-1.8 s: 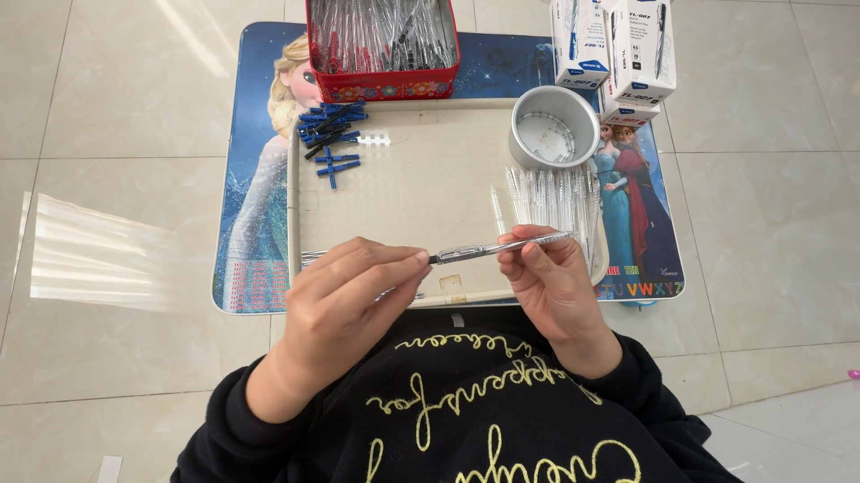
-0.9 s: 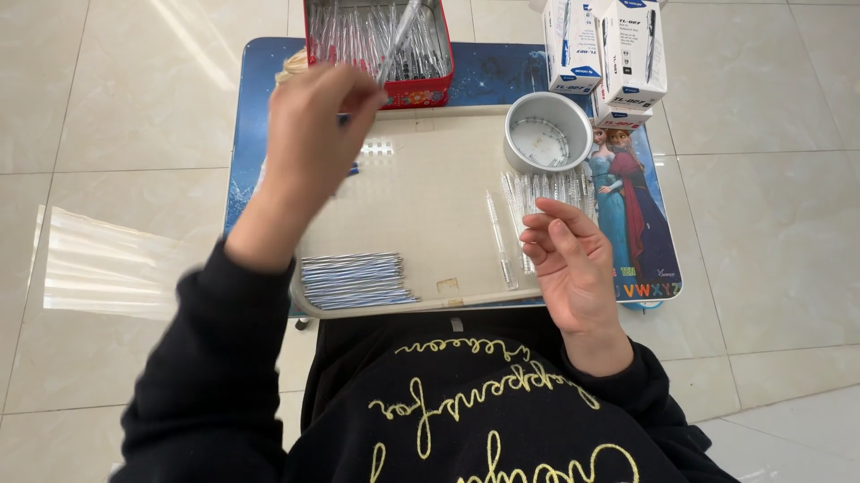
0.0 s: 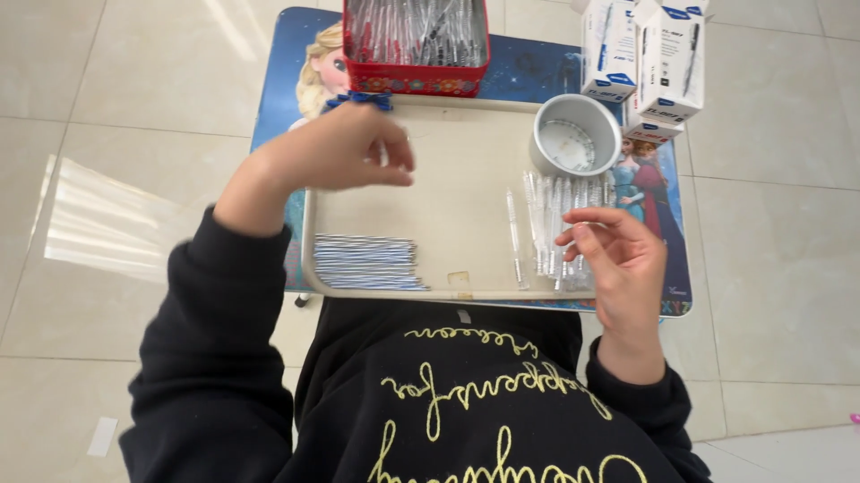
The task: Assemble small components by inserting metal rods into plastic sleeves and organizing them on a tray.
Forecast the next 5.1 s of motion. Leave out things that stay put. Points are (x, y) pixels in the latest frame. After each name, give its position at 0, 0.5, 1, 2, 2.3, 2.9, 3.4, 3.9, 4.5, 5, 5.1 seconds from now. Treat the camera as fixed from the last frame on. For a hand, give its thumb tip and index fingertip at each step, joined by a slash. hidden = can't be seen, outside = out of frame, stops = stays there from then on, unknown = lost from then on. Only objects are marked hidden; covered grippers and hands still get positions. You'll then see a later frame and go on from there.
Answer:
striped pen refill rod: hidden hidden hidden (381, 242) (401, 258) (478, 250) (470, 260) (446, 250) (451, 259) (461, 258) (460, 258)
clear plastic pen barrel: hidden hidden hidden hidden hidden hidden hidden hidden (578, 192) (571, 208) (571, 210)
small metal spring: hidden hidden hidden hidden hidden (533, 232) (508, 250) (491, 234) (495, 247) stops
left hand: (405, 180)/(409, 173) (339, 186)/(352, 187) (350, 241)/(348, 236) (366, 246)/(354, 251) (379, 259)/(370, 264) (442, 267)/(467, 252) (443, 269)/(466, 260) (422, 261)/(440, 258) (429, 269)/(449, 265) stops
right hand: (574, 228)/(575, 214) (555, 232)/(551, 222) (564, 232)/(558, 224) (574, 144)/(564, 139) (564, 139)/(555, 132) (545, 229)/(543, 222) (515, 249)/(524, 237) (509, 222)/(527, 227) (598, 171)/(585, 181) (596, 191)/(580, 193) (598, 196)/(582, 196)

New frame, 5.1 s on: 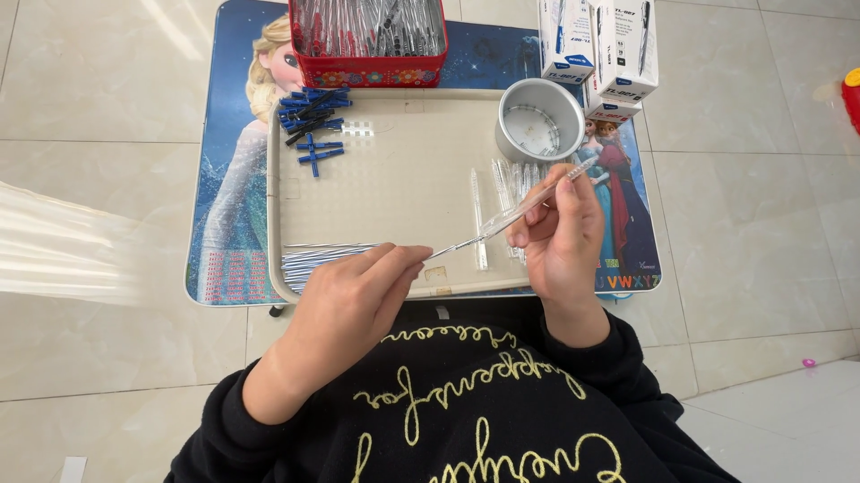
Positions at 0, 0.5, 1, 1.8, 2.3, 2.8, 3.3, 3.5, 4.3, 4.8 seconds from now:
clear plastic pen barrel: (540, 199) (459, 214) (485, 195) (488, 212) (496, 219) (495, 230) (496, 229) (495, 229) (501, 228) outside
black pen clicker: hidden hidden hidden (415, 223) (426, 230) (435, 239) (432, 235) (441, 236) (451, 234) hidden
left hand: (409, 267)/(428, 261) (456, 271)/(443, 171) (311, 120)/(297, 111) (379, 229)/(383, 231) (383, 238)/(398, 235) (404, 253)/(409, 249) (406, 245)/(405, 237) (412, 248)/(414, 237) (421, 244)/(422, 244) (391, 39)/(381, 52)
right hand: (565, 183)/(550, 183) (502, 209)/(491, 200) (513, 200)/(499, 187) (510, 212)/(498, 202) (512, 220)/(501, 214) (512, 230)/(502, 218) (511, 230)/(499, 219) (511, 229)/(498, 218) (514, 228)/(501, 217) (522, 215)/(511, 206)

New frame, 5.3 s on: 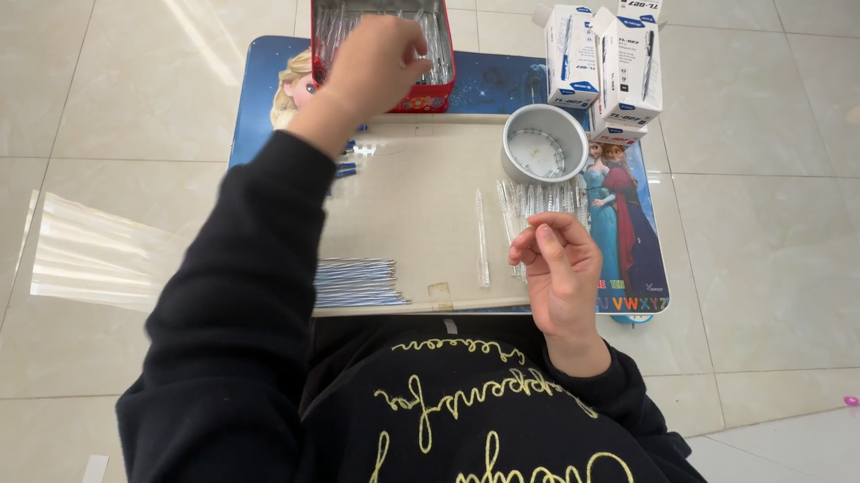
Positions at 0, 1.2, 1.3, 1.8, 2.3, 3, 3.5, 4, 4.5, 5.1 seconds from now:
striped pen refill rod: hidden hidden hidden (367, 265) (363, 266) (441, 243) (439, 248) (431, 255) (422, 256) (441, 253)
clear plastic pen barrel: (481, 237) (481, 237) (481, 237) (481, 237) (481, 237) (481, 237) (481, 237) (481, 237) (454, 232) (537, 230)
small metal spring: hidden hidden hidden hidden hidden (494, 233) (492, 240) (472, 245) (462, 242) (479, 244)
left hand: (428, 60)/(421, 58) (336, 269)/(328, 269) (334, 273)/(327, 271) (351, 264)/(344, 272) (341, 264)/(338, 275) (397, 244)/(408, 234) (392, 252)/(412, 244) (405, 258)/(419, 255) (398, 263)/(407, 261) (405, 256)/(415, 257)
right hand: (541, 229)/(531, 224) (576, 186)/(570, 186) (578, 166)/(579, 163) (538, 174)/(526, 166) (515, 177)/(511, 163) (505, 231)/(497, 226) (506, 238)/(497, 229) (468, 251)/(474, 220) (461, 264)/(473, 267) (534, 232)/(518, 238)

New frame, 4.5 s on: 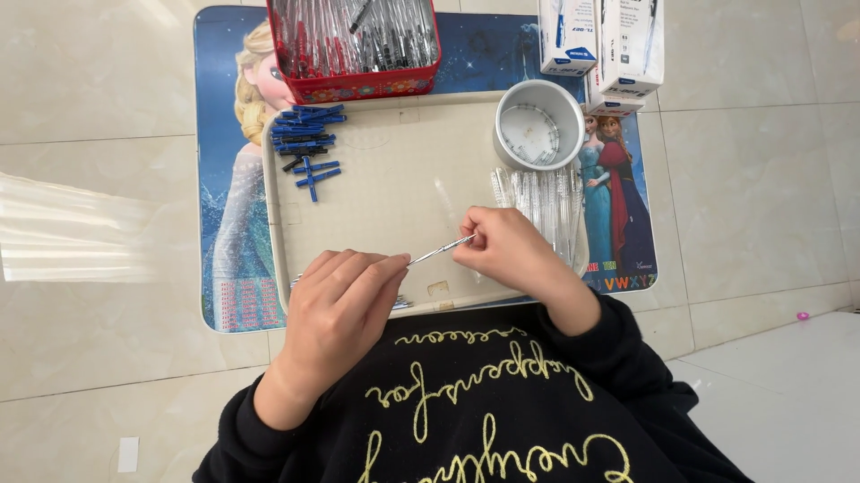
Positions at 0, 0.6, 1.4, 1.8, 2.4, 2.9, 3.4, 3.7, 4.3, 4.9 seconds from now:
striped pen refill rod: (423, 258) (444, 255) hidden hidden hidden hidden hidden hidden hidden hidden
clear plastic pen barrel: (451, 215) (542, 212) (522, 212) (504, 215) (515, 223) (510, 234) (406, 149) outside (342, 12) hidden
black pen clicker: hidden hidden (281, 165) (293, 174) (434, 247) (458, 247) hidden hidden hidden hidden
small metal spring: (465, 239) (484, 242) hidden hidden hidden hidden hidden hidden hidden hidden
left hand: (397, 266)/(408, 265) (405, 260)/(417, 262) (274, 174)/(272, 164) (273, 186)/(270, 181) (402, 253)/(414, 251) (438, 256)/(447, 233) (389, 181)/(385, 171) (376, 23)/(368, 28) (268, 184)/(268, 182) (318, 270)/(308, 276)
right hand: (460, 245)/(472, 246) (537, 210)/(520, 216) (540, 201)/(522, 199) (517, 206)/(501, 208) (516, 219)/(500, 219) (492, 236)/(482, 233) (515, 211)/(486, 197) (516, 215)/(487, 210) (559, 196)/(535, 203) (543, 137)/(543, 130)

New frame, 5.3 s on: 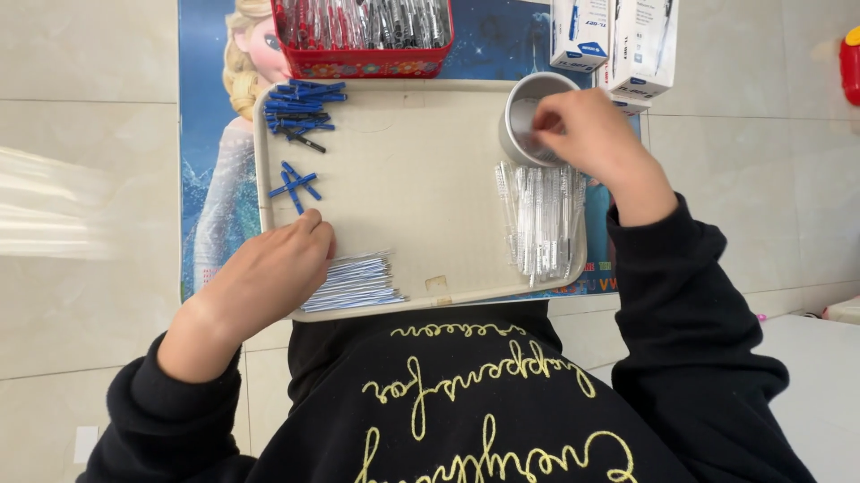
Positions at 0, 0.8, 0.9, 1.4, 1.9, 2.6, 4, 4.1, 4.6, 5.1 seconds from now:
striped pen refill rod: hidden (341, 237) (349, 233) (500, 235) (501, 242) (470, 239) (477, 253) (472, 247) hidden hidden
clear plastic pen barrel: hidden hidden hidden hidden hidden hidden (549, 178) (541, 183) (521, 197) (505, 202)
small metal spring: hidden hidden hidden (543, 189) (538, 195) (488, 211) hidden hidden hidden hidden
left hand: (306, 249)/(310, 261) (320, 252)/(312, 254) (326, 252)/(320, 251) (458, 294)/(479, 254) (461, 300)/(479, 268) (440, 287)/(461, 257) (439, 290)/(459, 274) (431, 280)/(451, 266) (267, 125)/(273, 102) (277, 139)/(286, 123)
right hand: (539, 135)/(535, 133) (523, 136)/(524, 136) (531, 131)/(526, 127) (541, 199)/(534, 187) (536, 206)/(528, 191) (501, 201)/(505, 191) (546, 186)/(531, 176) (536, 194)/(522, 185) (533, 192)/(515, 183) (528, 196)/(512, 191)

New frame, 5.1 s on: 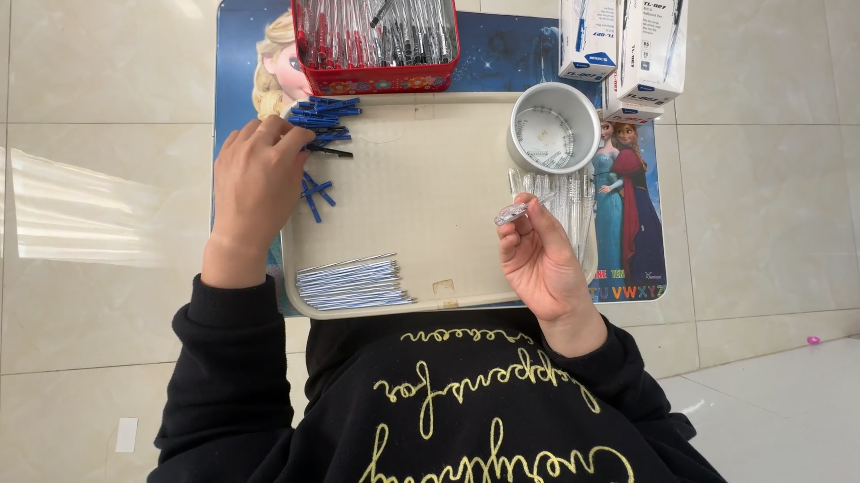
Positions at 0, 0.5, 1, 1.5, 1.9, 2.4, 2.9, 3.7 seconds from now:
clear plastic pen barrel: (513, 213) (516, 213) (529, 209) (523, 216) (531, 216) (522, 224) stops
black pen clicker: (331, 152) (357, 142) (460, 231) (463, 229) (456, 233) (473, 239) stops
left hand: (299, 154)/(307, 140) (334, 162)/(339, 153) (427, 232)/(437, 234) (434, 233)/(443, 233) (438, 237)/(443, 230) (450, 249)/(455, 248) (453, 251)/(455, 254) (455, 247)/(458, 257)
right hand: (536, 207)/(520, 202) (533, 209)/(520, 206) (531, 212)/(522, 207) (519, 218)/(514, 216) (520, 218)/(515, 216) (510, 229)/(507, 224) (508, 233)/(506, 227) (507, 230)/(501, 225)

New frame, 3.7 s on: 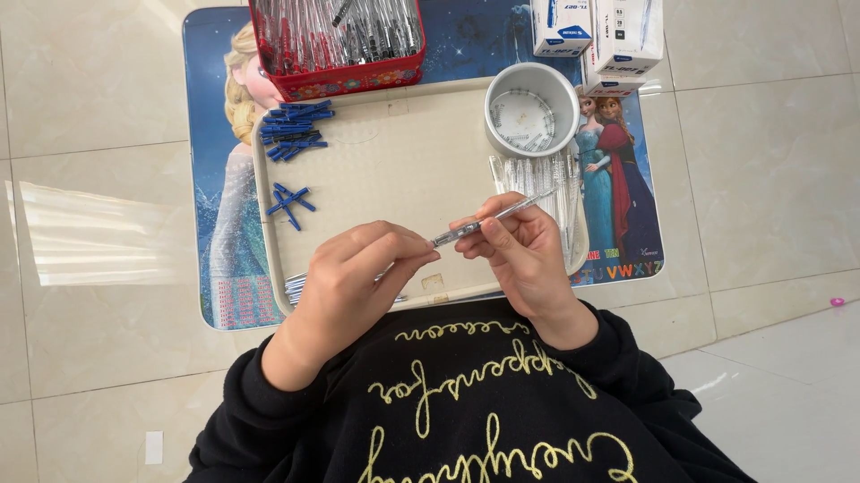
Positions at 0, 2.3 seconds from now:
clear plastic pen barrel: (492, 217) outside
left hand: (428, 245)/(430, 255) (316, 254)/(313, 255)
right hand: (486, 222)/(480, 218) (709, 385)/(722, 423)

